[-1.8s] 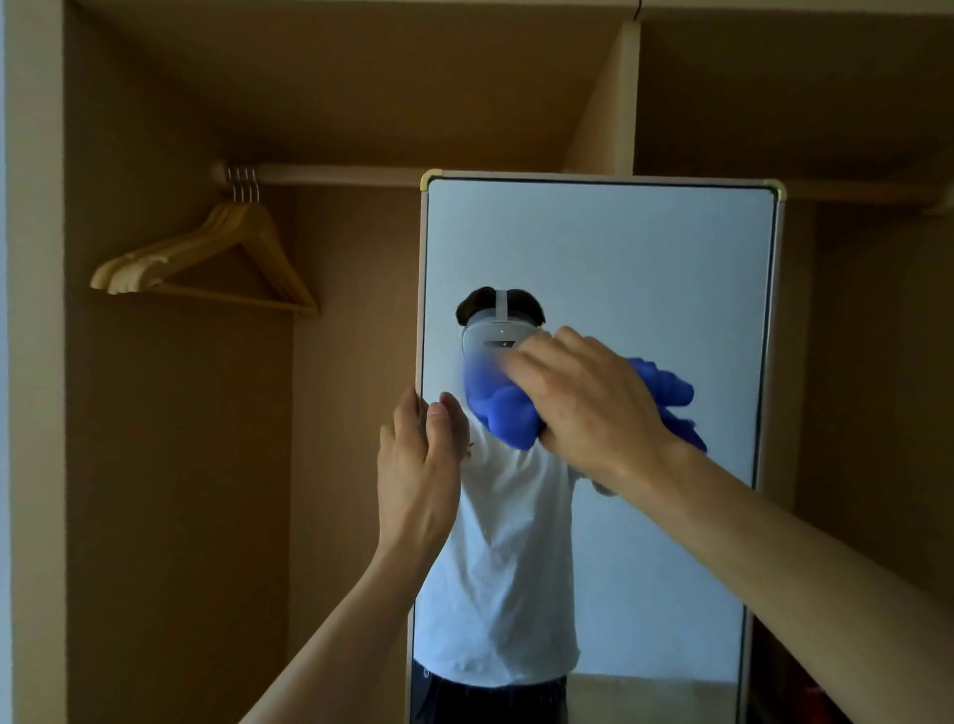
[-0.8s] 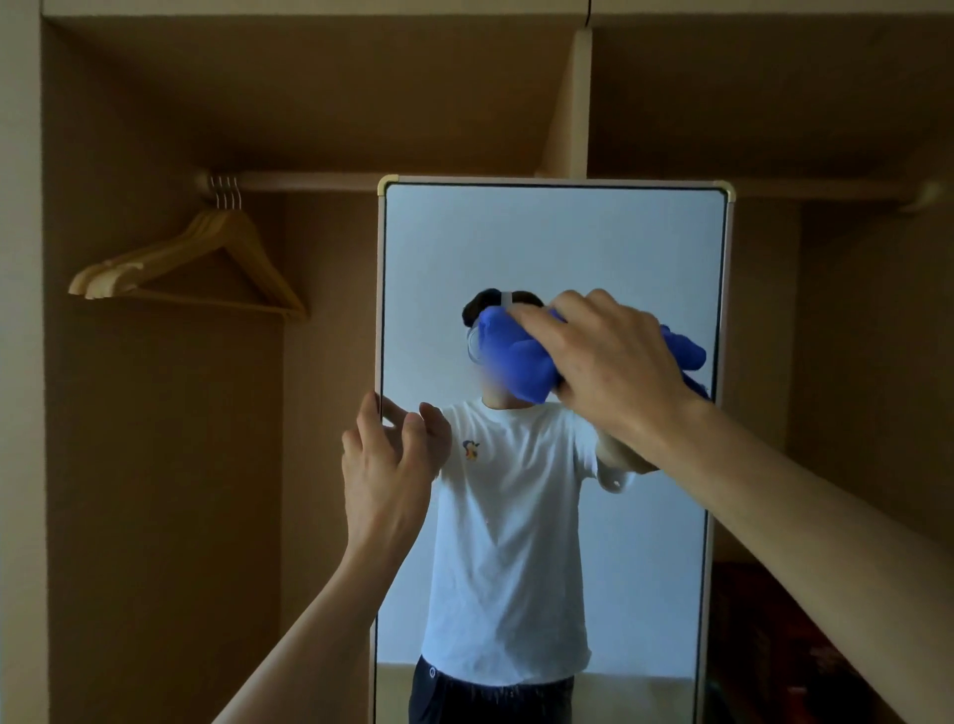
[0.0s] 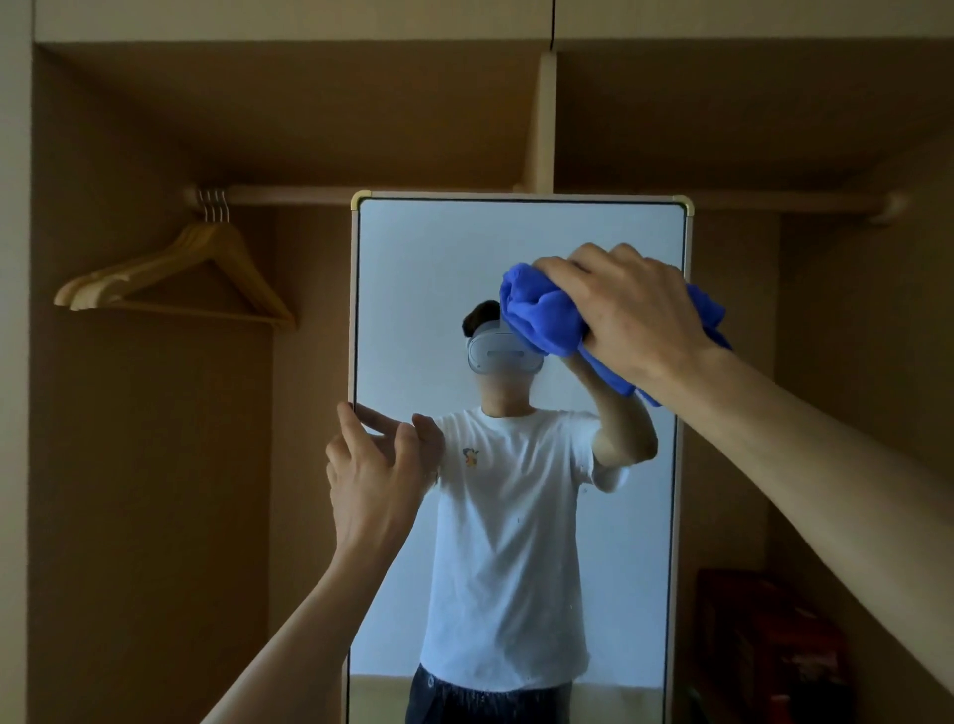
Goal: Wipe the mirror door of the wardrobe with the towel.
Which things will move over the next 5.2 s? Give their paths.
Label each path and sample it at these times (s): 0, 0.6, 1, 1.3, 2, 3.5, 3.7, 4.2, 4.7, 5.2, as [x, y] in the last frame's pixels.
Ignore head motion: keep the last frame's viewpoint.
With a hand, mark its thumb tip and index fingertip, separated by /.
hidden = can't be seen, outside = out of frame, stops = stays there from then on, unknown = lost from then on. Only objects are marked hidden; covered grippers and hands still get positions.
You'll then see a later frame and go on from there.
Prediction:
blue towel: [555, 316] [576, 403] [607, 357] [635, 400] [610, 376] [363, 472] [366, 523] [378, 476] [400, 539] [434, 492]
left hand: [405, 422]/[342, 397] [407, 425]/[341, 396] [408, 427]/[341, 398] [406, 426]/[344, 401] [362, 419]/[351, 399] [299, 437]/[354, 437] [309, 444]/[356, 453] [309, 461]/[363, 458] [319, 485]/[363, 479] [341, 512]/[364, 495]
right hand: [570, 307]/[550, 268] [603, 391]/[562, 361] [629, 350]/[605, 311] [636, 388]/[625, 352] [622, 353]/[652, 328] [386, 447]/[380, 445] [389, 512]/[370, 484] [399, 464]/[383, 436] [419, 517]/[402, 499] [458, 475]/[438, 452]

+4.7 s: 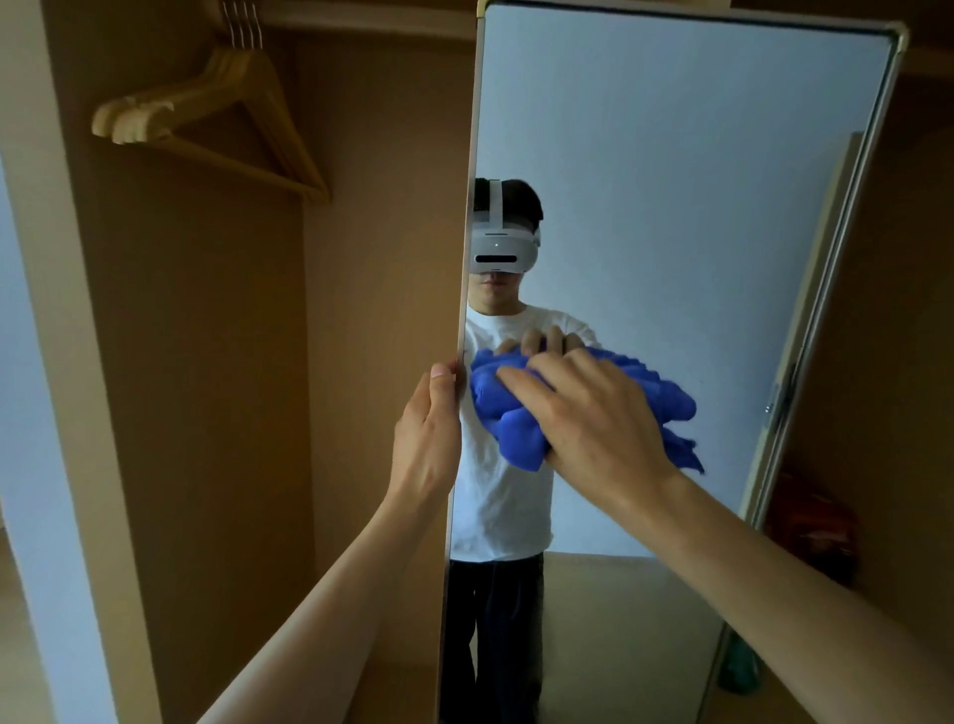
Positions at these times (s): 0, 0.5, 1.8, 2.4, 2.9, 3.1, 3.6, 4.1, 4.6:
blue towel: [522, 418] [561, 372] [644, 410] [708, 358] [726, 423] [729, 443] [782, 379] [746, 380] [589, 378]
left hand: [434, 361]/[469, 359] [460, 390]/[495, 371] [513, 405]/[446, 374] [517, 406]/[446, 376] [511, 432]/[450, 393] [511, 436]/[449, 396] [501, 428]/[443, 390] [494, 431]/[444, 383] [465, 442]/[476, 391]
right hand: [542, 397]/[522, 379] [587, 355]/[566, 331] [669, 397]/[649, 379] [740, 348]/[708, 323] [749, 406]/[716, 385] [758, 433]/[718, 415] [807, 364]/[826, 327] [774, 377]/[803, 339] [597, 366]/[602, 324]

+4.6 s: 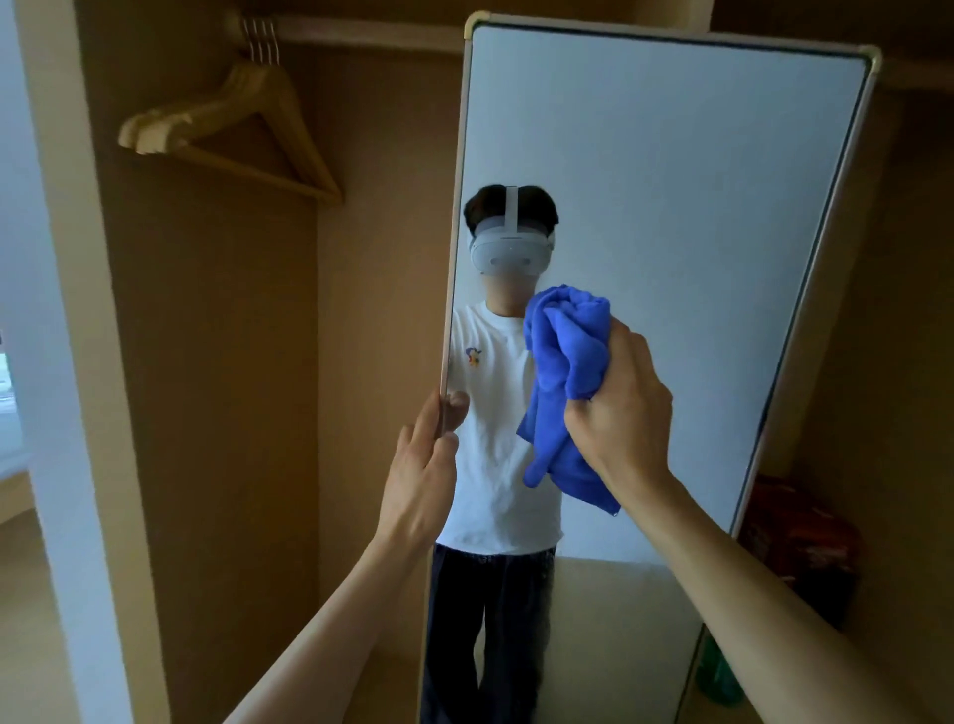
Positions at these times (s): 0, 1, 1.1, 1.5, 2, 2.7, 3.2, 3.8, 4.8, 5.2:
blue towel: [566, 381] [465, 416] [469, 419] [459, 503] [471, 500] [498, 538] [546, 441] [560, 545] [607, 550] [656, 458]
left hand: [447, 437]/[461, 389] [396, 413]/[453, 421] [399, 415]/[456, 424] [404, 437]/[456, 449] [412, 459]/[453, 459] [437, 486]/[449, 460] [450, 496]/[460, 461] [481, 509]/[437, 473] [498, 521]/[427, 482] [503, 520]/[429, 481]
right hand: [575, 369]/[580, 329] [480, 415]/[461, 378] [486, 414]/[467, 384] [474, 497]/[458, 464] [485, 492]/[473, 474] [513, 537]/[488, 506] [571, 426]/[552, 403] [581, 538]/[551, 513] [628, 545]/[599, 518] [680, 441]/[653, 414]

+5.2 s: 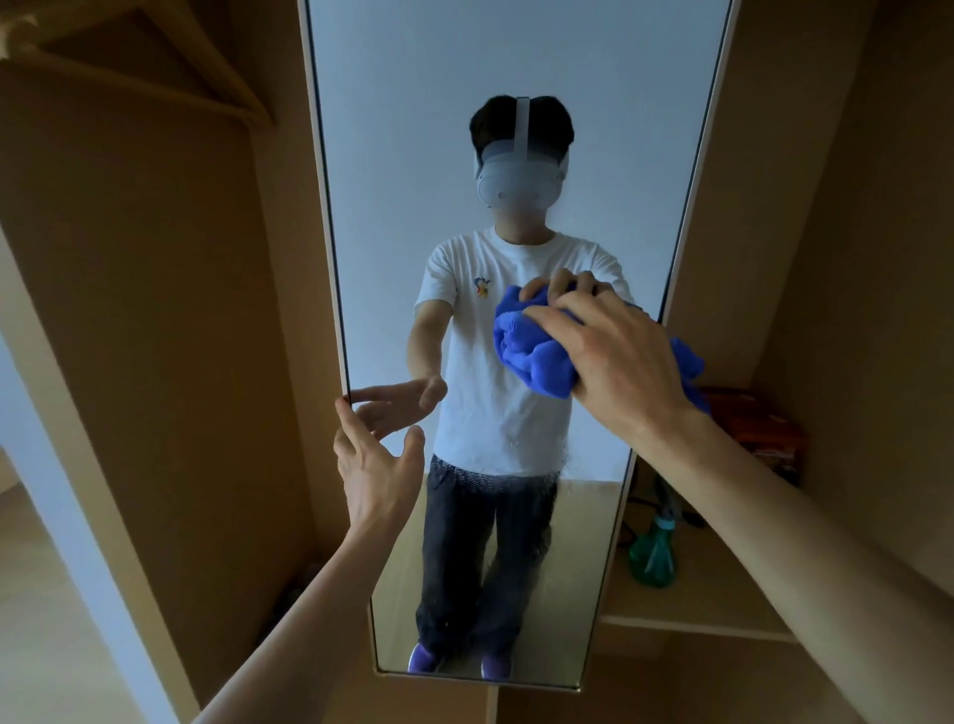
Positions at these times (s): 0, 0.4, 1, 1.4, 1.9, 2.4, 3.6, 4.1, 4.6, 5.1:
blue towel: [544, 355] [548, 451] [605, 341] [589, 440] [622, 421] [604, 410] [352, 424] [359, 469] [373, 524] [387, 465]
left hand: [411, 426]/[339, 393] [414, 428]/[340, 396] [410, 434]/[341, 399] [409, 440]/[342, 403] [398, 438]/[336, 400] [390, 434]/[347, 399] [312, 419]/[357, 416] [317, 439]/[358, 447] [322, 445]/[363, 444] [326, 460]/[361, 460]
right hand: [565, 336]/[543, 313] [564, 452]/[538, 422] [628, 330]/[603, 306] [609, 456]/[587, 407] [609, 407]/[607, 387] [619, 426]/[645, 392] [349, 421]/[346, 384] [370, 468]/[354, 426] [376, 528]/[368, 489] [400, 454]/[387, 423]

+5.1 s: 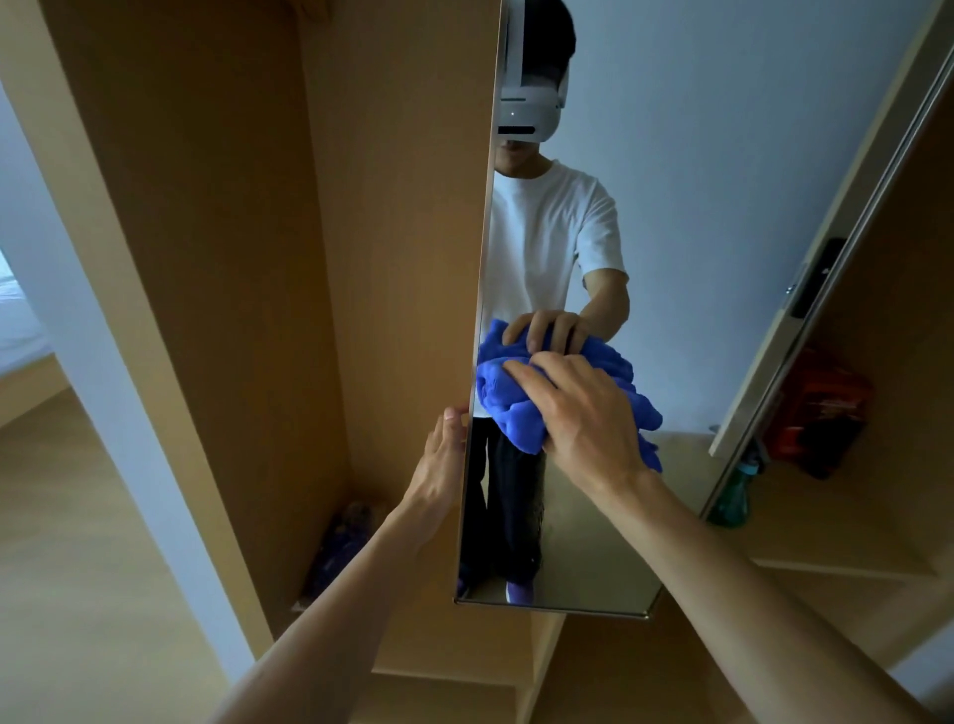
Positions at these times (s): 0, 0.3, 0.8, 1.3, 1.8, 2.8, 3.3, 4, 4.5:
blue towel: [522, 409] [525, 474] [572, 408] [586, 465] [630, 442] [666, 448] [692, 427] [726, 416] [707, 444]
left hand: [449, 403]/[478, 404] [463, 412]/[474, 414] [492, 434]/[463, 407] [517, 450]/[459, 412] [524, 458]/[460, 418] [529, 467]/[461, 427] stops
right hand: [536, 398]/[521, 366] [529, 482]/[518, 444] [584, 405]/[571, 377] [597, 466]/[578, 434] [641, 436]/[620, 411] [676, 452]/[659, 412] [704, 422]/[689, 388] [747, 419]/[731, 376] [710, 457]/[727, 423]

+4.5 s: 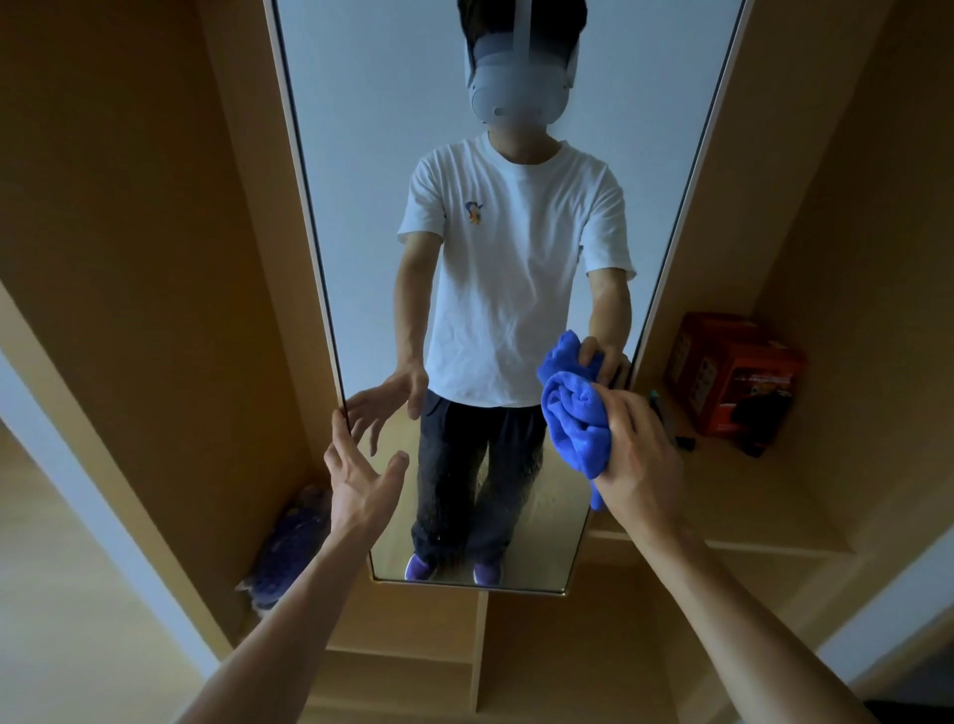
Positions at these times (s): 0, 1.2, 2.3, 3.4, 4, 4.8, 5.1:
blue towel: [577, 418] [493, 406] [326, 408] [367, 456] [366, 453] [371, 457] [372, 497]
left hand: [403, 450]/[338, 408] [364, 445]/[347, 401] [341, 433]/[350, 422] [323, 430]/[351, 429] [329, 446]/[352, 429] [326, 472]/[359, 467] [312, 476]/[364, 474]
right hand: [581, 431]/[595, 396] [479, 380]/[493, 392] [312, 414]/[337, 382] [376, 456]/[365, 414] [377, 456]/[367, 422] [373, 457]/[366, 444] [378, 493]/[370, 490]

